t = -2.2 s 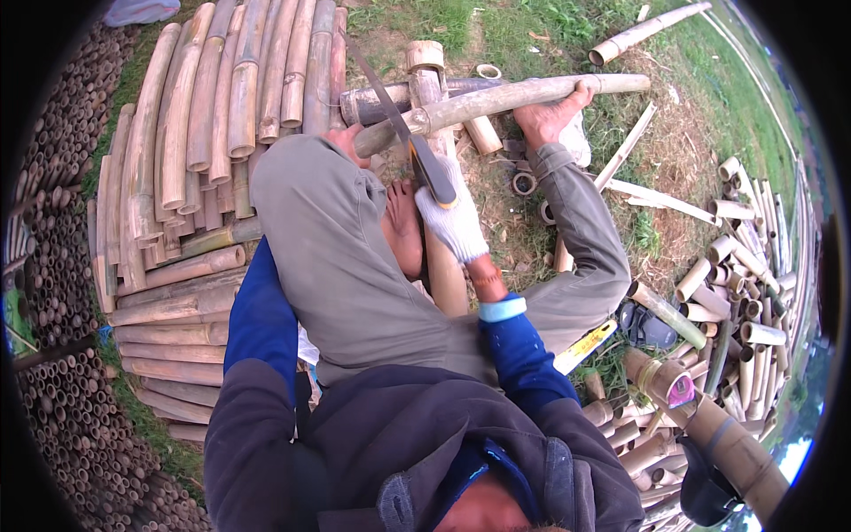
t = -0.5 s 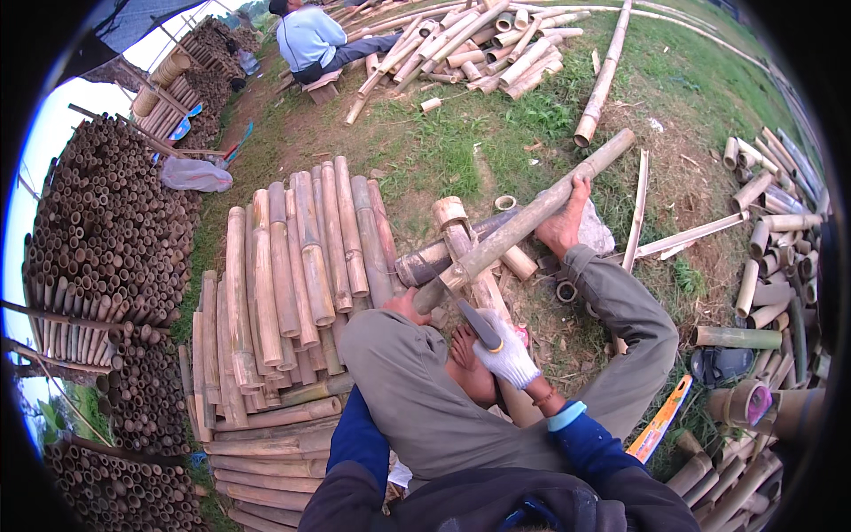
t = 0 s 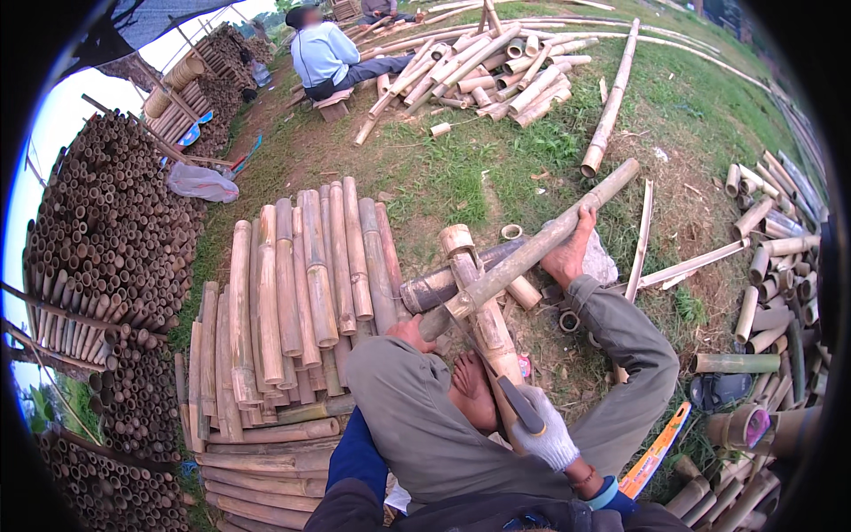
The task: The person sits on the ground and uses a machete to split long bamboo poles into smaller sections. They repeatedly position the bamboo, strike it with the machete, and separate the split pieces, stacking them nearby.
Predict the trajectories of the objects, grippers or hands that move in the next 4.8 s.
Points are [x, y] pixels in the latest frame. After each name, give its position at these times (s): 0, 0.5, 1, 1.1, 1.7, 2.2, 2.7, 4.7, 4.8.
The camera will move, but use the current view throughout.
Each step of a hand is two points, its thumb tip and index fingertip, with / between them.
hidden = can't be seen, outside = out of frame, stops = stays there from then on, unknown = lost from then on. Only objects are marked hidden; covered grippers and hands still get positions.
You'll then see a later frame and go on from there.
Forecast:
hand saw with yellow and black handle: [500, 380] [515, 407] [514, 391] [522, 411] [523, 418] [504, 402] [475, 356] [522, 412] [466, 327]
long bamboo pole: [535, 249] [529, 249] [538, 249] [529, 250] [540, 245] [535, 247] [530, 246] [519, 264] [524, 256]
right hand: [511, 422]/[517, 389] [526, 449]/[533, 414] [524, 434]/[530, 402] [533, 453]/[539, 420] [531, 458]/[538, 423] [515, 447]/[522, 410] [484, 394]/[488, 366] [534, 444]/[535, 412] [479, 368]/[483, 343]

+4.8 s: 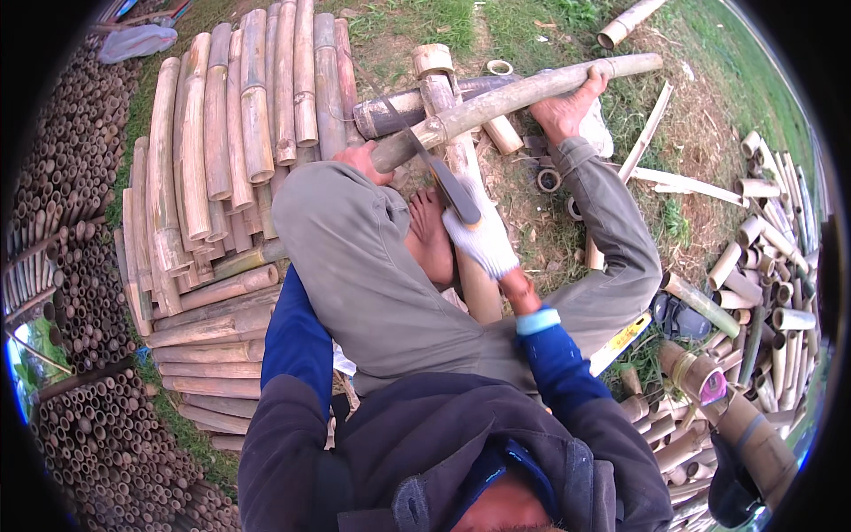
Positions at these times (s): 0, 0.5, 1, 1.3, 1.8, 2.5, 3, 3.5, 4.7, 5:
hand saw with yellow and black handle: [432, 162] [477, 257] [499, 297] [420, 139] [437, 148] [429, 134] [415, 128] [463, 198] [443, 183] [458, 213]
long bamboo pole: [512, 96] [495, 102] [506, 104] [504, 97] [524, 98] [530, 94] [519, 96] [525, 104] [510, 102] [495, 103]
right hand: [443, 215]/[451, 184] [491, 308]/[497, 266] [508, 353]/[519, 309] [421, 177]/[433, 155] [446, 195]/[455, 169] [438, 178]/[447, 156] [427, 169]/[435, 148] [475, 250]/[483, 214] [451, 232]/[457, 201] [471, 264]/[480, 228]

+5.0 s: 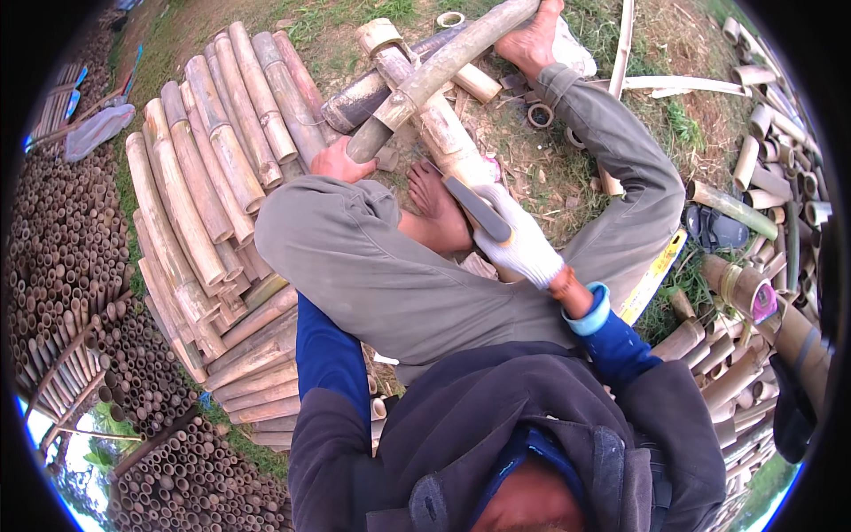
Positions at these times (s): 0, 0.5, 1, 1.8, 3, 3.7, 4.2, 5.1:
hand saw with yellow and black handle: [448, 182] [396, 129] [375, 128] [477, 212] [426, 184] [451, 200] stops
long bamboo pole: [452, 57] [451, 52] [447, 60] [449, 58] [504, 15] [504, 15] [504, 15] [505, 2]
short bamboo offcut: hidden hidden hidden hidden [247, 114] [442, 129] [791, 211] hidden
left hand: [375, 161]/[350, 143] [375, 156]/[348, 138] [373, 164]/[347, 146] [376, 168]/[353, 150] [282, 137]/[249, 103] [387, 36]/[358, 40] [392, 26]/[354, 6] [415, 97]/[384, 67]
right hand: [478, 230]/[475, 191] [421, 168]/[424, 142] [403, 170]/[404, 141] [502, 261]/[498, 219] [464, 257]/[451, 226] [478, 178]/[453, 178] [797, 230]/[800, 212] [637, 285]/[687, 281]

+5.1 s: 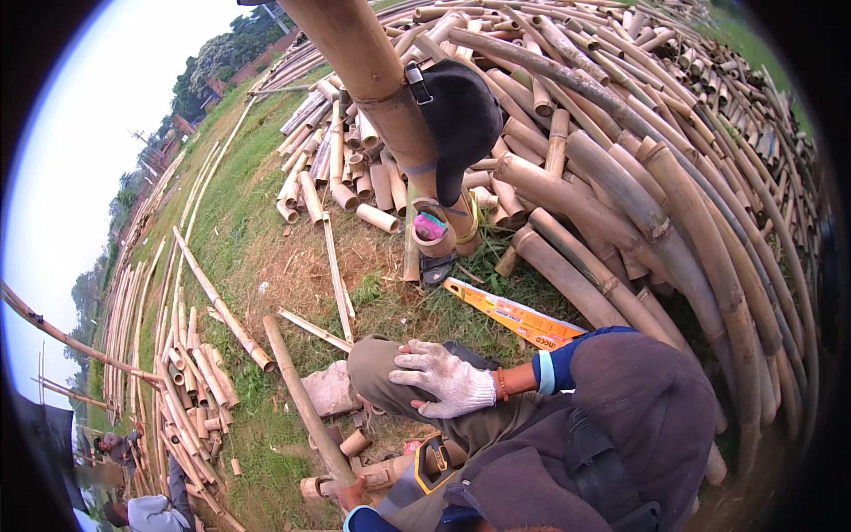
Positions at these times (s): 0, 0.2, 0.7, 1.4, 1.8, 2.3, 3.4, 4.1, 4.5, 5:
long bamboo pole: [303, 406] [306, 403] [303, 420] [241, 340] [275, 295] [283, 375] [312, 442] [325, 428] [311, 435] [329, 436]
thin bamboo measuring stick: [315, 331] [315, 331] [315, 331] [315, 331] [315, 331] [315, 331] [335, 350] [301, 417] [336, 451] [317, 410]
left hand: [364, 478]/[340, 487] [360, 469]/[351, 479] [337, 472]/[320, 457] [269, 425]/[290, 404] [322, 413]/[279, 424] [307, 454]/[287, 455] [348, 478]/[330, 491] [348, 466]/[324, 472] [325, 479]/[312, 483] [332, 441]/[315, 444]
right hand: [419, 402]/[395, 377] [426, 404]/[403, 380] [331, 398]/[318, 391] [264, 373]/[257, 345] [265, 336]/[262, 314] [278, 308]/[277, 308] [386, 374]/[384, 364] [339, 399]/[337, 394] [335, 390]/[328, 390] [354, 473]/[347, 468]

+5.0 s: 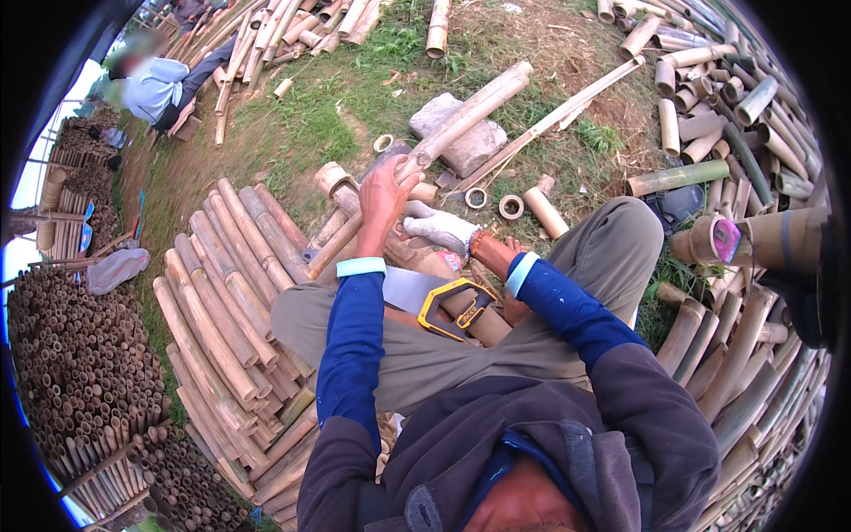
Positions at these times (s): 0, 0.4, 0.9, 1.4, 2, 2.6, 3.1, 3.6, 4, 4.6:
hand saw with yellow and black handle: [423, 295] [423, 295] [423, 295] [423, 295] [422, 293] [439, 294] [496, 318] [477, 242] [455, 226] [436, 222]
long bamboo pole: [419, 162] [415, 165] [424, 160] [432, 150] [427, 165] [424, 161] [423, 162] [431, 155] stops
thin bamboo measuring stick: [445, 136] [450, 140] [455, 123] [456, 119] [436, 141] [435, 136] [432, 137] [441, 129] stops
left hand: [424, 175]/[403, 155] [416, 178]/[402, 164] [430, 162]/[423, 143] [417, 163]/[411, 146] [411, 175]/[402, 163] [401, 174]/[387, 160] [403, 178]/[386, 161] [401, 179]/[386, 170] [405, 175]/[389, 167] [405, 179]/[398, 165]
right hand: [399, 223]/[393, 205] [420, 168]/[411, 156] [462, 122]/[458, 118] [448, 136]/[446, 130] [458, 324]/[454, 315] [518, 320]/[496, 297] [576, 371]/[560, 328] [536, 312]/[531, 280] [500, 288]/[501, 259] [477, 274]/[478, 241]

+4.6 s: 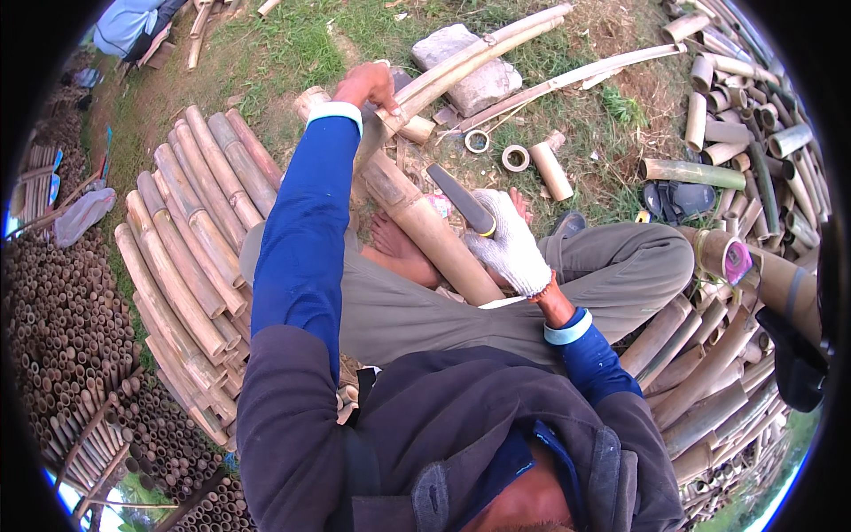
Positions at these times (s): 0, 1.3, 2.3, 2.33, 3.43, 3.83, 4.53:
hand saw with yellow and black handle: [433, 173] [467, 209] [385, 233] [381, 232] [374, 211] [377, 206] [448, 267]
long bamboo pole: [432, 92] [399, 116] [361, 142] [361, 142] [362, 145] [366, 137] [360, 144]
thin bamboo measuring stick: [448, 64] [689, 215] stops
left hand: [393, 112]/[387, 95] [524, 67]/[510, 38] [325, 216]/[296, 192] [325, 217]/[297, 194] [346, 193]/[324, 164] [345, 193]/[322, 164] [335, 205]/[313, 190]
right hand: [471, 233]/[476, 196] [465, 222]/[473, 193] [436, 270]/[435, 238] [432, 271]/[431, 238] [432, 269]/[421, 216] [424, 269]/[420, 218] [481, 311]/[476, 268]

